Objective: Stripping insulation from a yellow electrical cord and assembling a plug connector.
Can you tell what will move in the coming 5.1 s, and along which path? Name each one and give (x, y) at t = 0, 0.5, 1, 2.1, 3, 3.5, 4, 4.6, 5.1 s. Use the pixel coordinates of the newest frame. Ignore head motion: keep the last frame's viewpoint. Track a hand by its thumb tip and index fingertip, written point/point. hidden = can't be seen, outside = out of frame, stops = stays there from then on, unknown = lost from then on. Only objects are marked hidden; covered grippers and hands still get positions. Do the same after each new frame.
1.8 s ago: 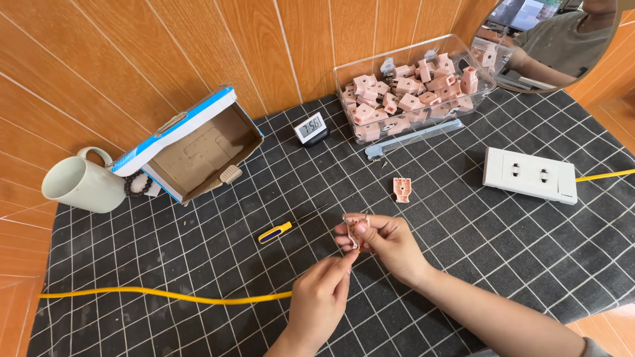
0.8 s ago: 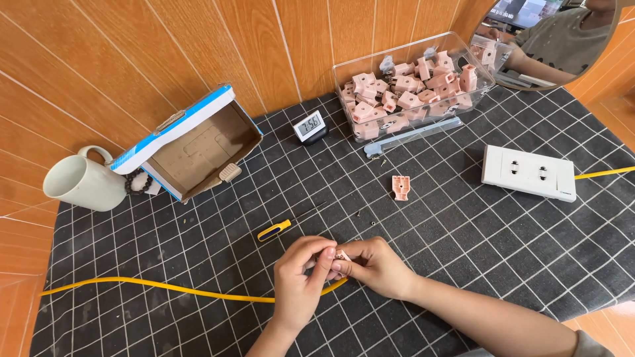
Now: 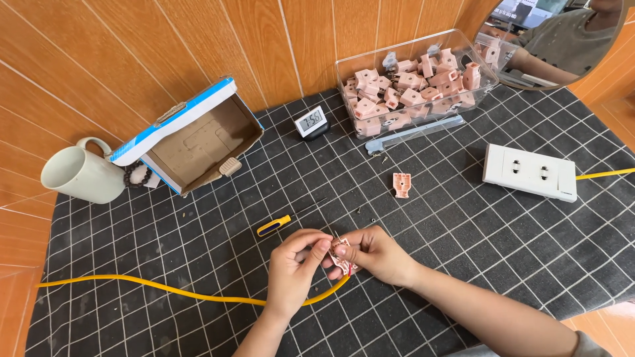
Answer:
yellow electrical cord: (189, 295) (190, 297) (190, 296) (194, 296) (190, 288) (189, 288) (190, 283) (181, 271) (178, 267)
pink plug body with prongs: (341, 256) (341, 257) (339, 261) (343, 255) hidden hidden (344, 238) (351, 239) (348, 231)
pink plug cover half: (401, 184) (401, 184) (401, 184) (401, 184) (401, 184) (372, 206) (334, 234) (343, 237) (343, 232)
left hand: (328, 245)/(332, 240) (329, 248)/(331, 243) (331, 249)/(332, 243) (324, 242)/(337, 239) (397, 206)/(400, 206) (403, 206)/(412, 191) (337, 261)/(331, 241) (341, 260)/(341, 229) (340, 255)/(341, 228)
right hand: (336, 251)/(328, 260) (336, 252)/(331, 262) (336, 266)/(330, 264) (339, 255)/(332, 256) (351, 250)/(351, 253) (341, 260)/(338, 247) (343, 241)/(335, 242) (353, 243)/(338, 234) (340, 251)/(333, 226)

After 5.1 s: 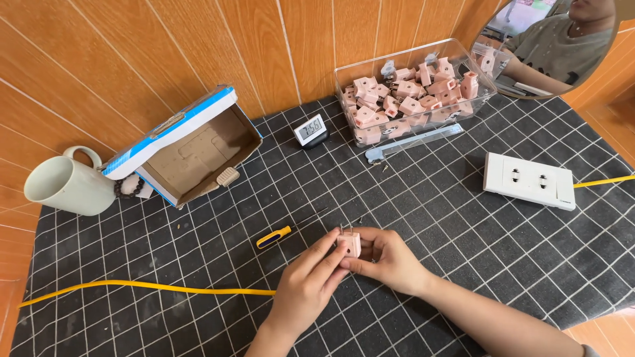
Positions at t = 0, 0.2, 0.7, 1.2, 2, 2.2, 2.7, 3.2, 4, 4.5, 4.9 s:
yellow electrical cord: (174, 289) (178, 286) (176, 311) stops
pink plug body with prongs: (353, 245) (353, 244) (338, 279) (338, 277) (332, 261) (331, 267) (335, 266) (331, 263) (333, 268) (337, 272) (333, 264)
pink plug cover half: (348, 246) (348, 245) (338, 279) (338, 278) (331, 262) (330, 267) (334, 266) (330, 264) (332, 269) (335, 273) (332, 265)
small metal screw: (360, 220) (360, 220) (360, 220) (360, 220) (338, 253) hidden hidden hidden hidden hidden hidden
left hand: (345, 271)/(346, 242) (350, 272)/(338, 237) (336, 257)/(329, 283) (338, 257)/(333, 281) (326, 241)/(335, 260) (325, 240)/(333, 260) (332, 247)/(332, 266) (326, 245)/(327, 265) (330, 249)/(330, 269) (331, 255)/(333, 273) (330, 252)/(324, 273)
right hand: (345, 266)/(336, 240) (347, 262)/(339, 213) (366, 216)/(363, 185) (381, 202)/(375, 176) (343, 254)/(339, 252) (335, 263)/(330, 259) (334, 265)/(324, 247) (370, 241)/(366, 230) (369, 236)/(367, 231) (342, 261)/(329, 264) (336, 279)/(329, 268)

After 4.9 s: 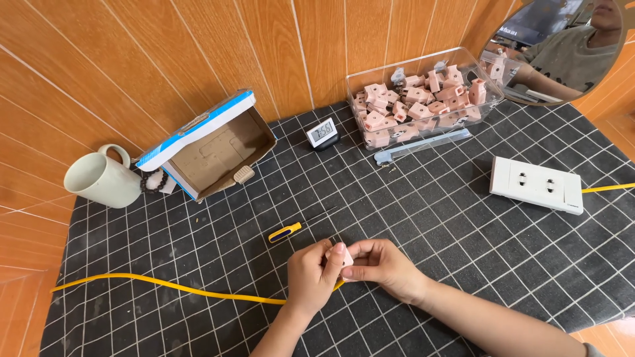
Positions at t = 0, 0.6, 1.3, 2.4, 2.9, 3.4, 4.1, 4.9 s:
yellow electrical cord: (198, 292) (213, 273) (207, 265) (211, 263) (208, 265) (208, 261) (211, 263) (212, 269)
pink plug body with prongs: (344, 258) (368, 215) stops
pink plug cover half: (343, 258) (368, 217) (368, 213) stops
yellow-handled screwdriver: (286, 231) (290, 224) (307, 259) (320, 247) (317, 241) (321, 240) stops
left hand: (342, 245)/(336, 267) (288, 233)/(291, 217) (320, 258)/(310, 249) (331, 259)/(317, 225) (322, 254)/(328, 241) (323, 251)/(325, 236) (316, 248)/(317, 239) (318, 260)/(330, 237)
right hand: (346, 273)/(340, 263) (367, 226)/(368, 224) (370, 230)/(372, 220) stops

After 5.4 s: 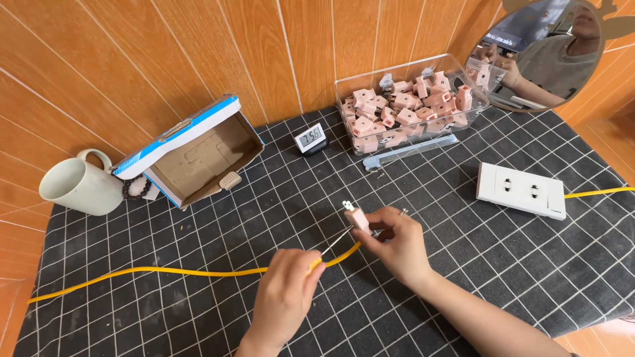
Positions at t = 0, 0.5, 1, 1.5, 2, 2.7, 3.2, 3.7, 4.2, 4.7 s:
yellow electrical cord: (196, 273) (196, 273) (198, 272) (198, 273) (197, 272) (199, 284) (197, 311) (180, 350) (171, 343) (174, 317)
pink plug body with prongs: (358, 219) (361, 215) (360, 217) (360, 218) (361, 215) (356, 228) (376, 269) (343, 269) (334, 257) (330, 259)
pink plug cover half: (354, 220) (357, 217) (356, 219) (356, 220) (357, 216) (354, 229) (372, 269) (339, 268) (333, 256) (329, 258)
yellow-handled screwdriver: (313, 264) (306, 256) (314, 260) (319, 255) (313, 254) (274, 239) (267, 242) stops
white power socket block: (521, 190) (521, 190) (521, 190) (521, 190) (521, 190) (521, 190) (521, 190) (521, 190) (421, 217) (363, 257)
left hand: (321, 271)/(319, 255) (311, 272)/(320, 267) (321, 268)/(324, 249) (320, 275)/(330, 260) (311, 258)/(312, 245) (278, 243)/(280, 231) (366, 292)/(346, 249) (351, 285)/(341, 264) (339, 266)/(333, 247) (347, 265)/(337, 251)
right hand: (356, 235)/(362, 224) (358, 233)/(363, 220) (358, 234)/(363, 220) (359, 234)/(362, 224) (359, 230)/(365, 221) (352, 239)/(351, 214) (382, 272)/(367, 260) (466, 223)/(473, 164) (436, 241)/(416, 190) (373, 285)/(344, 237)

